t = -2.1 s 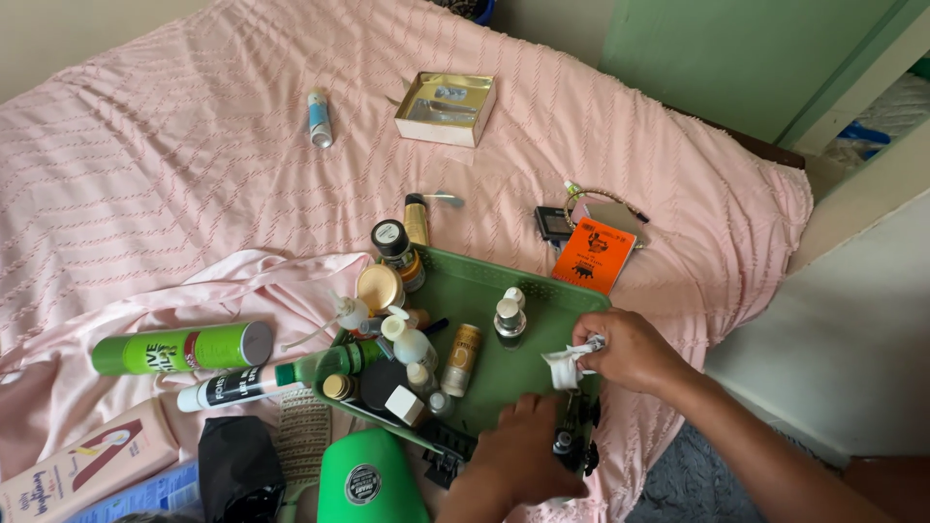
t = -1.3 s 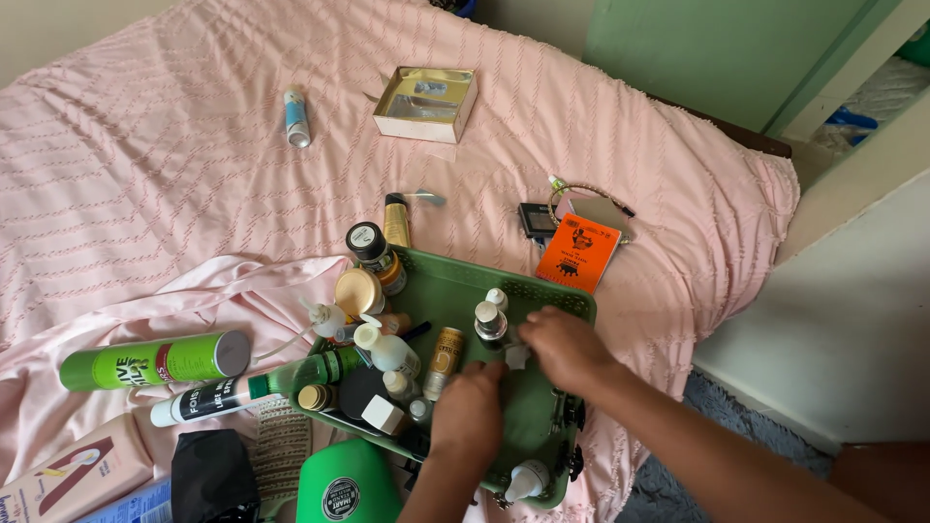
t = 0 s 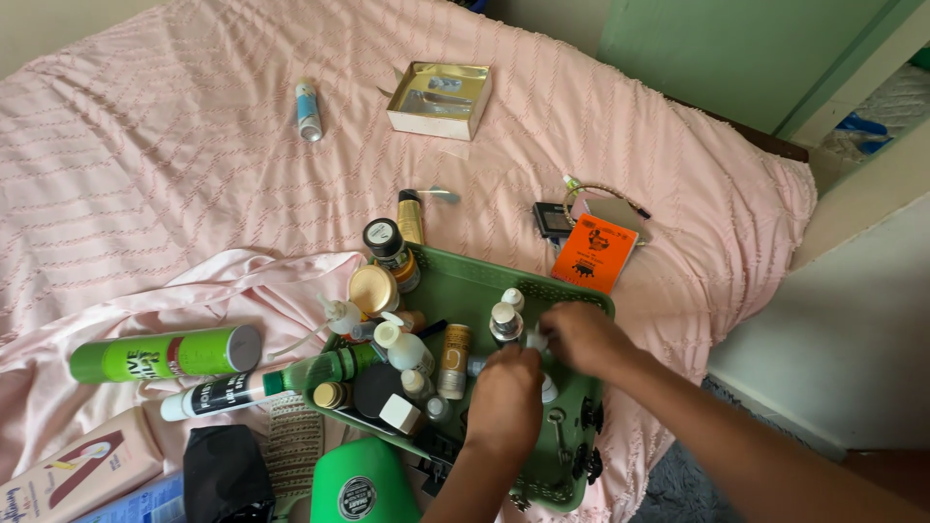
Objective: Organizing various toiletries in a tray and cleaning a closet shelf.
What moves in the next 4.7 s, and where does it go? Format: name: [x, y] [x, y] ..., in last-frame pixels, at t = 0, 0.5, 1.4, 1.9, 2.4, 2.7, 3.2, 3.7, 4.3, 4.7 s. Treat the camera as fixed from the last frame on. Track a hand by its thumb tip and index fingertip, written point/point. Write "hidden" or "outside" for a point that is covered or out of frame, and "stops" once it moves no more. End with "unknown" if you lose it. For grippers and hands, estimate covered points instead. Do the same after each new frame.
white wipe: [536, 341] [541, 339] hidden hidden [508, 372] [490, 318] [512, 351] [532, 383] [485, 272] [419, 405]
gold bottle with silver cap: [455, 360] [455, 360] [455, 360] [455, 360] [455, 360] [455, 360] [455, 360] [497, 416] [520, 410] [493, 390]
translucent flip-top bottle: [405, 349] [405, 349] [405, 349] [405, 349] [405, 349] [405, 349] [405, 349] [430, 370] [535, 367] [526, 314]
small white box: [400, 414] [400, 414] [400, 414] [400, 414] [400, 414] [400, 414] [400, 414] [416, 401] [435, 386] [456, 380]
maroon bottle: hidden [483, 410] hidden hidden hidden [525, 453] stops
white bottle with pointed nozzle: [546, 388] [550, 361] [543, 342] stops
clear spray bottle: [416, 384] [416, 384] [416, 384] [416, 384] [416, 384] [416, 384] [416, 384] [447, 413] hidden hidden
small clear vial: [437, 408] [437, 408] [437, 408] [437, 408] [437, 408] [437, 408] [437, 408] [443, 426] [479, 412] [479, 412]
small metal wrench: [559, 434] hidden hidden [504, 389] [482, 386] [442, 413] hidden hidden hidden hidden
left hand: [525, 387]/[531, 377] [551, 429]/[547, 399] [494, 397]/[505, 384] [496, 388]/[486, 376] [462, 366]/[453, 364] [435, 368]/[439, 366] [343, 377]/[339, 367] [455, 399]/[431, 343] [539, 385]/[518, 348] [508, 452]/[485, 418]
right hand: [551, 347]/[546, 339] [561, 335]/[551, 322] [555, 474]/[557, 474] [563, 478]/[560, 473] [531, 372]/[533, 368] [504, 322]/[497, 310] [448, 357]/[437, 345] [546, 382]/[531, 381] [496, 282]/[480, 265] [435, 393]/[432, 389]

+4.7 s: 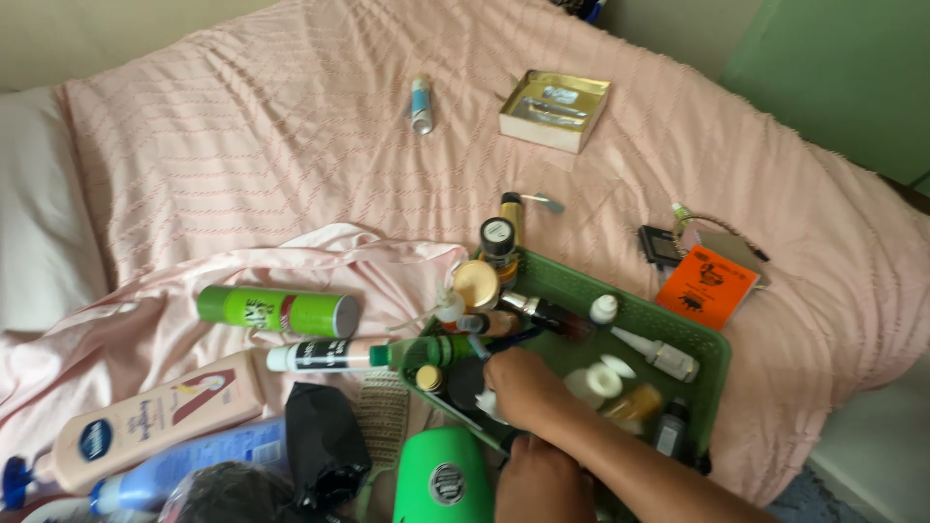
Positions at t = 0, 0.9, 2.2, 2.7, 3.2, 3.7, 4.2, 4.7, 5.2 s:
white wipe: [488, 402] hidden [571, 347] [557, 339] [550, 324] [465, 343] [447, 386] [473, 412] [485, 401]
small white box: [550, 382] [607, 374] stops
round black jar: [465, 385] [491, 382] [553, 386] stops
small green bottle: [449, 349] [449, 349] [485, 335] [480, 336] [506, 371] [514, 358] stops
small bottle with gold cap: [429, 378] [429, 378] [429, 378] [429, 378] [526, 404] [582, 411] [628, 416] stops
left hand: [579, 467]/[556, 428] [469, 402]/[461, 361] [494, 363]/[496, 337] [430, 356]/[431, 336] [505, 400]/[496, 375] [527, 442]/[512, 411] [412, 376]/[415, 358] [413, 373]/[425, 353] [414, 379]/[426, 353]
right hand: [505, 393]/[502, 389] [521, 390]/[516, 380] [584, 370]/[566, 350] [565, 345]/[548, 328] [553, 325]/[541, 312] [481, 346]/[473, 345] [472, 380]/[464, 379] [496, 418]/[487, 411] [534, 444]/[543, 438]

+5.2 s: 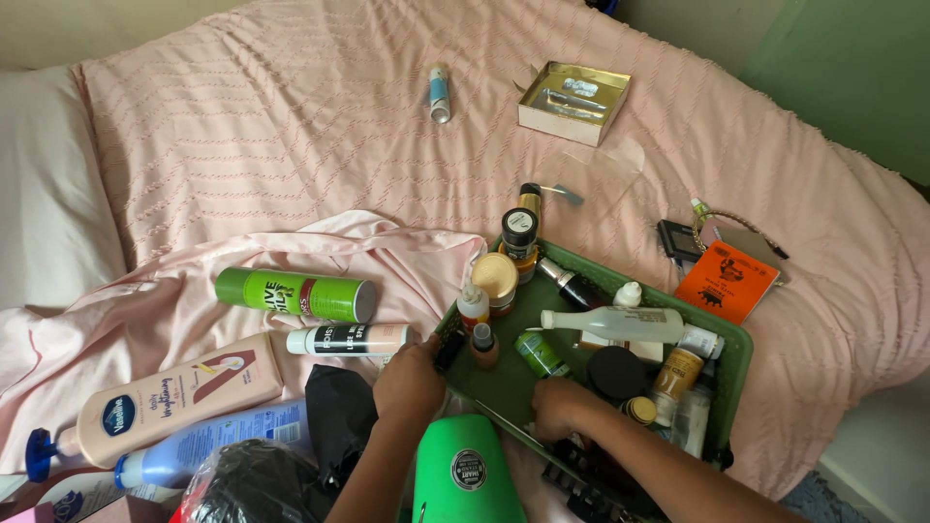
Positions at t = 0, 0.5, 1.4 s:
white wipe: [496, 385] [509, 374] [520, 373]
green plastic tray: [590, 375] [593, 374] [584, 353]
peach nail polish bottle: [484, 346] [484, 346] [498, 302]
left hand: [428, 361]/[440, 336] [443, 355]/[441, 347] [515, 309]/[484, 307]
right hand: [543, 429]/[552, 424] [508, 379]/[501, 360] [527, 361]/[515, 359]

